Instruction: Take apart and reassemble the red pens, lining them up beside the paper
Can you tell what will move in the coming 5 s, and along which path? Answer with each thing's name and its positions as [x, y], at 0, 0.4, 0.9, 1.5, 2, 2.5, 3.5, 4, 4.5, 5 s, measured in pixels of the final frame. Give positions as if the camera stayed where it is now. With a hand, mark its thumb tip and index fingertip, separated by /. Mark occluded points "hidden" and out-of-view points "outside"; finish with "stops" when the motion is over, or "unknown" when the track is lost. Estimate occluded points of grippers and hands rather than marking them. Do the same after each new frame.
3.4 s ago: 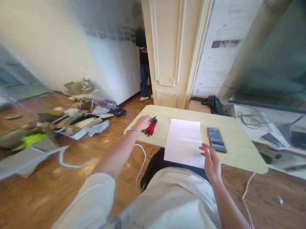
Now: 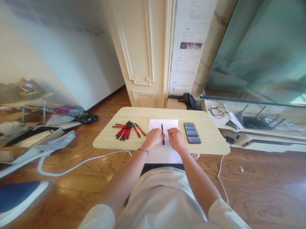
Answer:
red pen: [163, 135] [163, 137] [163, 137] [164, 138] [165, 137] [163, 138] [163, 137] [164, 140] [164, 142] [164, 143]
left hand: [163, 135]/[161, 137] [165, 136]/[161, 137] [164, 137]/[161, 138] [161, 139]/[160, 141] [162, 135]/[163, 138] [164, 133]/[165, 137] [164, 134]/[164, 139] [165, 134]/[167, 137] stops
right hand: [170, 133]/[167, 131] [170, 137]/[167, 136] [169, 139]/[168, 137] [162, 131]/[167, 131] [163, 129]/[165, 134] [162, 127]/[161, 130] [163, 125]/[161, 129] [164, 124]/[164, 129] [165, 123]/[162, 127] [164, 124]/[161, 128]

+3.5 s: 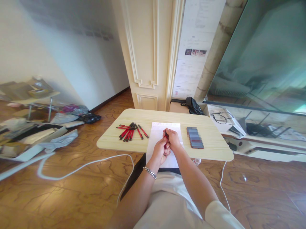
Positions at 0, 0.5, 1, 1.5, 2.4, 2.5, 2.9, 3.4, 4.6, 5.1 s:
red pen: [166, 140] [167, 143] [167, 145] [167, 146] [167, 146] [167, 146] [166, 147] [166, 147] [164, 146] [160, 149]
left hand: [167, 137]/[167, 142] [169, 137]/[170, 140] [169, 138]/[170, 142] [169, 139]/[170, 142] [169, 140]/[169, 138] [169, 140]/[169, 138] [169, 140]/[168, 138] [168, 140]/[168, 138] [167, 141]/[167, 137] [163, 142]/[163, 139]
right hand: [167, 128]/[164, 132] [167, 127]/[167, 132] [169, 127]/[166, 130] [168, 127]/[165, 131] [166, 130]/[166, 132] [167, 130]/[165, 132] [165, 130]/[165, 132] [165, 131]/[165, 132] [165, 128]/[163, 128] [162, 124]/[162, 127]

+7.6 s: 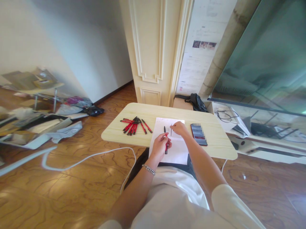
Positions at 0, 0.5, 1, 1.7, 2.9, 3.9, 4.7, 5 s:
red pen: [166, 144] [167, 146] [169, 139] [169, 141] [175, 134] [179, 133] stops
left hand: [169, 136]/[169, 133] [169, 134]/[168, 134] [172, 132]/[172, 134] [172, 133]/[171, 135] [174, 130]/[174, 131] [173, 146]/[173, 144] [173, 140]/[172, 139] [174, 139]/[173, 138]
right hand: [171, 126]/[174, 130] [172, 126]/[172, 130] [172, 131]/[171, 134] [173, 128]/[173, 129] [175, 133]/[175, 132] [179, 132]/[179, 132] [179, 130]/[181, 131] [179, 128]/[181, 132]

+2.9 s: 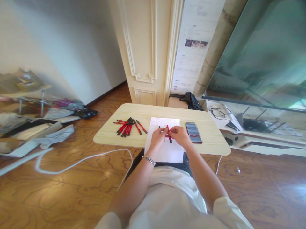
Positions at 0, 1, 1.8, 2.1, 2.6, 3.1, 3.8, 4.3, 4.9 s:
red pen: [169, 134] [174, 132] [174, 133] [175, 131] [167, 130] [162, 132] [162, 132] [165, 134] [164, 135]
left hand: [168, 129]/[168, 131] [168, 145]/[168, 144] [167, 139]/[167, 138] [168, 138]/[167, 137] [171, 133]/[169, 130] [165, 133]/[164, 132] [165, 134]/[165, 131] [168, 135]/[168, 131] [168, 136]/[168, 132]
right hand: [169, 133]/[170, 132] [173, 132]/[174, 131] [173, 129]/[176, 130] [174, 128]/[175, 131] [169, 128]/[167, 129] [173, 129]/[171, 129] [172, 132]/[171, 132] [171, 128]/[169, 126] [170, 130]/[167, 129]

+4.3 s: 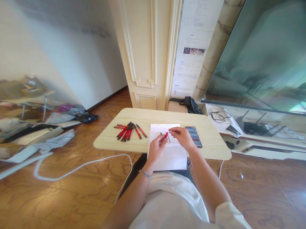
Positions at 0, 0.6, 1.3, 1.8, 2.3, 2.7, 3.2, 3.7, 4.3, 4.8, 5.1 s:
thin pen ink refill: [169, 138] [169, 138] [168, 136] [169, 129] [172, 125] [168, 129] [166, 129] [165, 130] [161, 129] [166, 130] [167, 130]
right hand: [171, 133]/[169, 131] [169, 134]/[167, 134] [168, 134]/[170, 134] [170, 129]/[169, 129] [176, 119]/[175, 119] [169, 124]/[169, 123] [166, 128]/[165, 129] [164, 130]/[164, 132] [166, 135]/[167, 136] [169, 124]/[168, 125] [170, 121]/[169, 122]

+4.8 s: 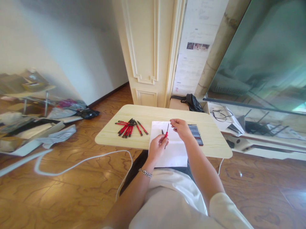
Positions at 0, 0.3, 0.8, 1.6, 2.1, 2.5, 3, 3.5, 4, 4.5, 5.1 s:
black pen grip section: [163, 132] [163, 132] [163, 132] [163, 132] [163, 132] [167, 124] [171, 118] [170, 120] [167, 127] stops
thin pen ink refill: [168, 128] [169, 127] [168, 128] [166, 127] [160, 126] [164, 127] [168, 127] [168, 128] hidden hidden hidden
right hand: [171, 122]/[169, 122] [172, 118]/[171, 120] [171, 120]/[170, 122] [167, 127]/[165, 127] [162, 132]/[165, 134] [167, 123]/[167, 123] [172, 115]/[172, 114] [171, 118]/[170, 116] [168, 125]/[167, 123] [168, 127]/[166, 125] [167, 128]/[167, 127]

